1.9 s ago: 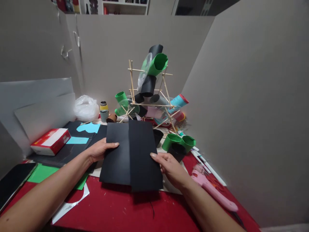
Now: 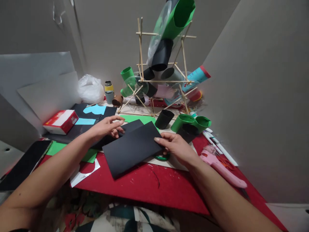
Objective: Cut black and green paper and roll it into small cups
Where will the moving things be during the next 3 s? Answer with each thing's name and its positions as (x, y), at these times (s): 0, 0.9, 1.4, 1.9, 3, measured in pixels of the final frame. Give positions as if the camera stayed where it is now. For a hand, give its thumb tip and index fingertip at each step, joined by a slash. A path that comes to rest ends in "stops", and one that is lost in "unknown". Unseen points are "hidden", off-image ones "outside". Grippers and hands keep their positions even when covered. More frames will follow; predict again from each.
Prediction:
black paper sheet: (133, 150) (115, 147) (121, 151) (121, 152) (119, 153)
scissors with orange and green handles: (163, 155) (154, 143) (163, 149) (149, 147) (149, 147)
left hand: (126, 123)/(126, 122) (98, 162)/(94, 156) (105, 160)/(106, 148) (99, 161)/(97, 141) (102, 184)/(105, 168)
right hand: (153, 139)/(155, 142) (161, 151)/(157, 143) (173, 158)/(168, 147) (125, 186)/(118, 164) (151, 164)/(148, 149)

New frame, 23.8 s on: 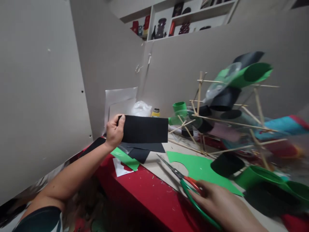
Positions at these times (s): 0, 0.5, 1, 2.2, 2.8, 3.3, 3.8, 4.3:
black paper sheet: (143, 130) (162, 129) (199, 168) (212, 178) (216, 179) (209, 173) (206, 175) (200, 172)
scissors with orange and green handles: hidden (155, 153) (154, 144) stops
left hand: (123, 116)/(127, 119) (140, 121)/(145, 117) (205, 208)/(213, 209) (192, 166)/(187, 170) (186, 175)/(191, 180) (187, 159)/(180, 162) (189, 161)/(181, 165) (186, 158)/(182, 162)

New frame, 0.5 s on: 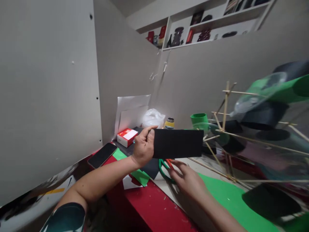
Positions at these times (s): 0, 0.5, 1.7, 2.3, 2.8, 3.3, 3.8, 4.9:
black paper sheet: (177, 143) (224, 198) (245, 216) (250, 218) (239, 208) (235, 210) (226, 204) (215, 186)
scissors with orange and green handles: (167, 168) (166, 157) stops
left hand: (152, 131)/(157, 127) outside (214, 194)/(207, 197) (206, 203)/(212, 212) (208, 183)/(198, 185) (210, 186)/(199, 189) (206, 181)/(201, 186) (203, 173)/(197, 175)
right hand: (169, 167)/(168, 164) (236, 192)/(236, 199) (253, 201)/(245, 196) (268, 203)/(261, 198) (264, 218)/(246, 202) (258, 218)/(240, 203) (262, 225)/(244, 197) (233, 199)/(230, 207)

